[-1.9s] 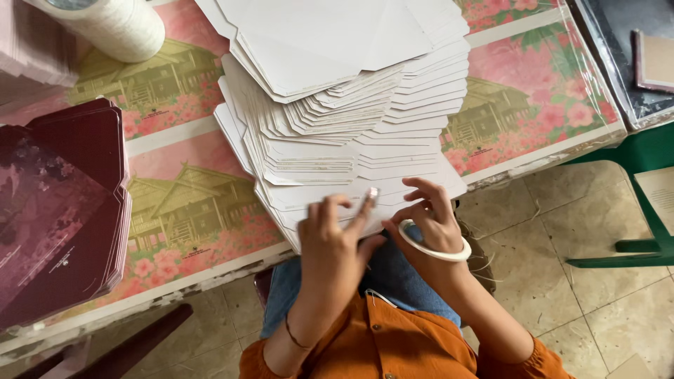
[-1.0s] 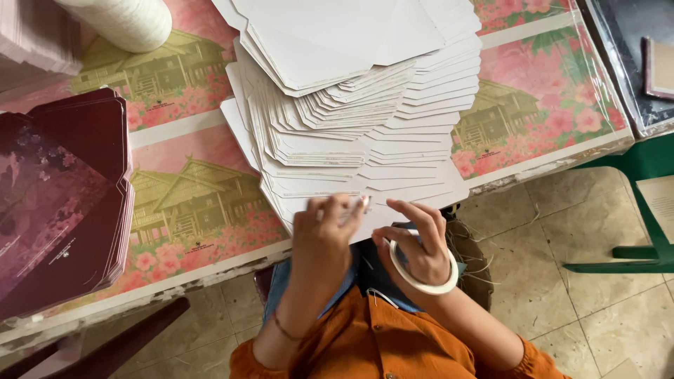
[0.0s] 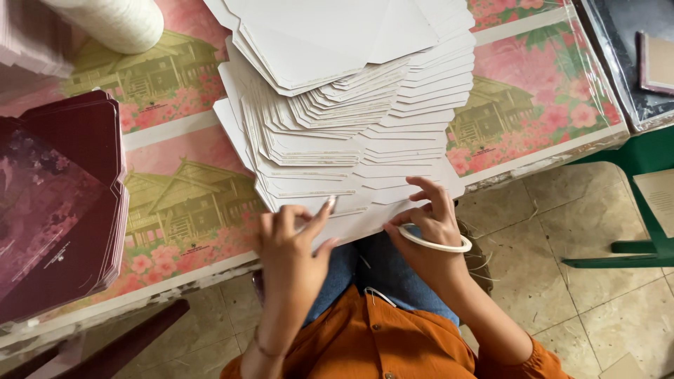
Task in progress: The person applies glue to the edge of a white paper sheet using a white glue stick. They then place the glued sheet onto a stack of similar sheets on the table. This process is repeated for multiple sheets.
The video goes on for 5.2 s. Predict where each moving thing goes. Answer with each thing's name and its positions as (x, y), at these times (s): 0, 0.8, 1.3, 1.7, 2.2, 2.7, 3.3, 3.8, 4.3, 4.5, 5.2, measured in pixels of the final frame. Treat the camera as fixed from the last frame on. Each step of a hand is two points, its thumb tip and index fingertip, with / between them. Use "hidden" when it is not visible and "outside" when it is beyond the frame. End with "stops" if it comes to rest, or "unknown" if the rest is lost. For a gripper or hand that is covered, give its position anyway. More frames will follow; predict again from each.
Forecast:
white tape roll: (435, 238) (426, 235) (392, 256) (391, 263) (441, 241) (423, 229) (389, 255) (401, 257) (438, 243) (445, 232) (422, 256)
white die-cut paper sheet: hidden hidden (354, 203) (355, 203) (358, 200) (356, 183) hidden hidden hidden hidden hidden
white die-cut paper sheet: hidden hidden hidden hidden hidden hidden (354, 202) (356, 201) (361, 201) (358, 190) hidden
left hand: (332, 241)/(327, 203) (342, 231)/(357, 214) (306, 242)/(301, 204) (316, 251)/(306, 207) (377, 244)/(373, 206) (329, 221)/(349, 197) (301, 239)/(304, 200) (311, 247)/(292, 198) (389, 242)/(381, 199) (347, 204)/(360, 175) (321, 222)/(346, 206)
right hand: (388, 225)/(394, 226) (382, 211)/(385, 211) (337, 251)/(338, 249) (337, 246)/(340, 230) (389, 219)/(402, 219) (380, 207)/(383, 206) (338, 249)/(339, 247) (349, 244)/(354, 239) (392, 219)/(399, 220) (393, 208)/(395, 205) (370, 235)/(371, 232)

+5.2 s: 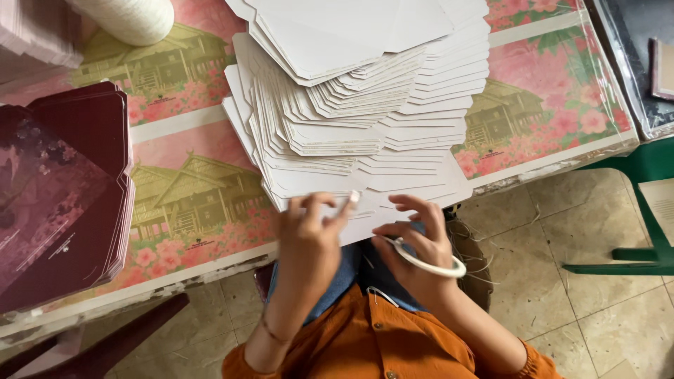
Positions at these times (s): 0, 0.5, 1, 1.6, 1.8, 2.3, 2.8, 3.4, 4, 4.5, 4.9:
white tape roll: (429, 258) (377, 263) (443, 238) (436, 220) (432, 219) (432, 231) (432, 237) (396, 258) (444, 241) (456, 241) (432, 234)
white die-cut paper sheet: (363, 202) (363, 203) (364, 197) (368, 180) hidden hidden hidden hidden hidden hidden hidden
left hand: (326, 220)/(352, 205) (318, 247)/(312, 204) (327, 247)/(322, 208) (333, 191)/(355, 163) (324, 230)/(335, 206) (348, 225)/(369, 199) (350, 230)/(371, 203) (312, 245)/(302, 201) (318, 248)/(307, 204) (360, 205)/(368, 180) (343, 227)/(362, 211)
right hand: (376, 235)/(378, 232) (329, 246)/(336, 249) (396, 223)/(405, 224) (392, 201)/(399, 199) (388, 205)/(394, 203) (393, 208)/(393, 206) (391, 210)/(394, 211) (344, 248)/(348, 247) (394, 227)/(403, 228) (400, 208)/(411, 209) (388, 208)/(391, 208)

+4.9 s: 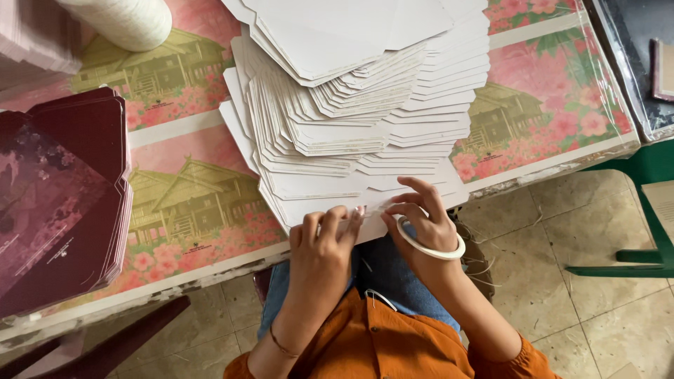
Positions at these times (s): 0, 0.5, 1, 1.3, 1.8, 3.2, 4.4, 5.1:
white tape roll: (431, 238) (392, 263) (410, 261) (444, 242) (441, 231) (394, 267) (433, 238) (373, 265)
white die-cut paper sheet: hidden (359, 207) (361, 206) (362, 203) (364, 185) hidden hidden hidden
left hand: (341, 231)/(361, 215) (304, 239)/(307, 203) (318, 254)/(311, 211) (323, 251)/(316, 209) (345, 183)/(353, 165) (316, 254)/(309, 210) (361, 224)/(375, 208) (313, 257)/(300, 213)
right hand: (386, 211)/(390, 212) (339, 255)/(343, 251) (360, 247)/(368, 247) (392, 226)/(402, 227) (397, 200)/(398, 199) (341, 250)/(346, 236) (386, 212)/(390, 212) (322, 252)/(329, 252)

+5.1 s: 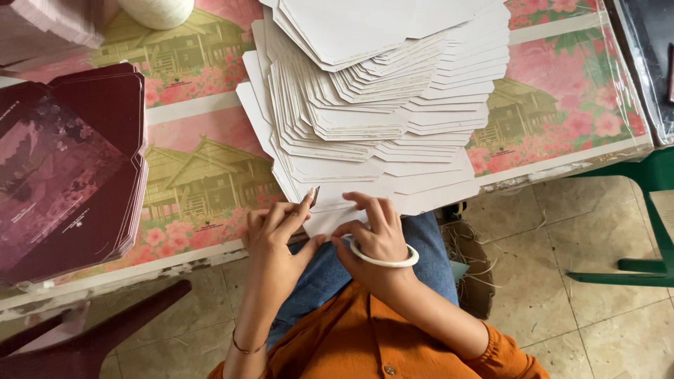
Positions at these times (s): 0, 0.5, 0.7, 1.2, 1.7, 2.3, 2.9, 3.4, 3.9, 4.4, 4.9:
white tape roll: (383, 252) (446, 235) (441, 236) (451, 227) (442, 240) (388, 251) (449, 231) (462, 239) (446, 221) (418, 246) (418, 253)
white die-cut paper sheet: (373, 194) (377, 195) (377, 194) (380, 180) hidden hidden hidden hidden hidden hidden hidden
left hand: (323, 241)/(313, 197) (324, 243)/(325, 200) (364, 230)/(363, 197) (354, 173)/(373, 153) (375, 215)/(387, 198) (316, 238)/(314, 196) (324, 237)/(315, 194) (402, 238)/(391, 196) (355, 214)/(378, 197) (317, 221)/(325, 183) (326, 242)/(320, 195)
right hand: (333, 236)/(340, 236) (396, 220)/(410, 218) (399, 214)/(414, 218) (409, 198)/(407, 185) (395, 208)/(400, 211) (337, 235)/(343, 235) (402, 215)/(411, 213) (409, 213)/(418, 212) (404, 196)/(409, 195) (368, 232)/(373, 226) (364, 232)/(371, 228)

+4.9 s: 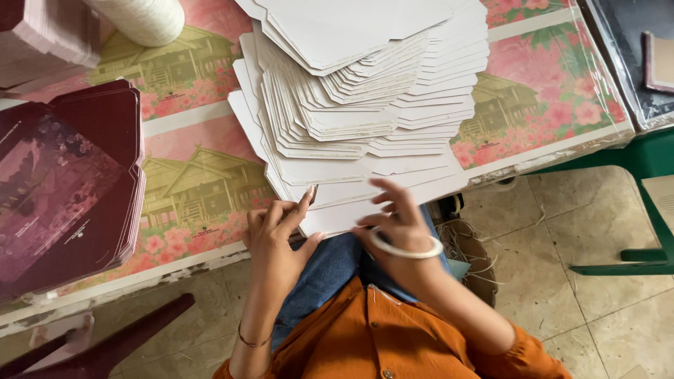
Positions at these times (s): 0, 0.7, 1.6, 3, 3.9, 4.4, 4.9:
white tape roll: (406, 243) (452, 221) (404, 239) (435, 210) (421, 242) (376, 249) (439, 222)
white die-cut paper sheet: hidden hidden (363, 192) (365, 172) hidden hidden hidden
left hand: (320, 241)/(311, 194) (356, 194)/(368, 169) (305, 218)/(315, 186) (328, 171)/(346, 144) (325, 216)/(345, 196) (316, 238)/(308, 194) (346, 224)/(345, 188)
right hand: (353, 226)/(360, 223) (395, 195)/(410, 195) (357, 227)/(357, 220) (391, 184)/(396, 186) (372, 221)/(374, 210) (327, 234)/(329, 230) (389, 208)/(403, 208)

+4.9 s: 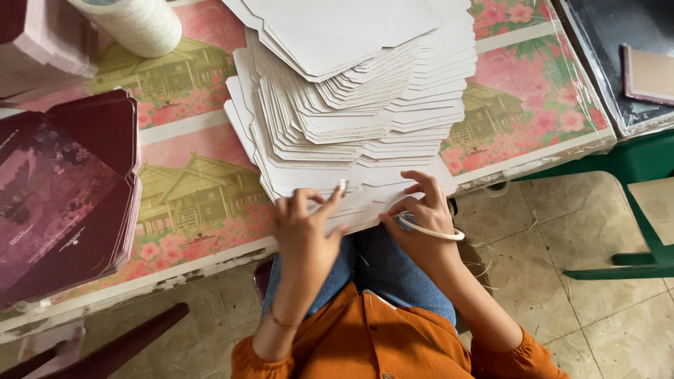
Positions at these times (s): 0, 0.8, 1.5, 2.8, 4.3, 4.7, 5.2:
white tape roll: (431, 226) (430, 225) (423, 211) (407, 240) (396, 244) (368, 253) (426, 231)
white die-cut paper sheet: hidden (358, 190) (357, 170) hidden hidden hidden hidden
left hand: (341, 229)/(339, 194) (339, 226)/(335, 190) (330, 175)/(349, 151) (312, 242)/(303, 200) (303, 226)/(319, 191) (310, 239)/(302, 198) (352, 230)/(352, 202)
right hand: (382, 213)/(396, 213) (380, 210)/(392, 210) (380, 187)/(381, 186) (356, 227)/(366, 224) (350, 232)/(348, 227) (317, 238)/(322, 237) (382, 211)/(396, 214)

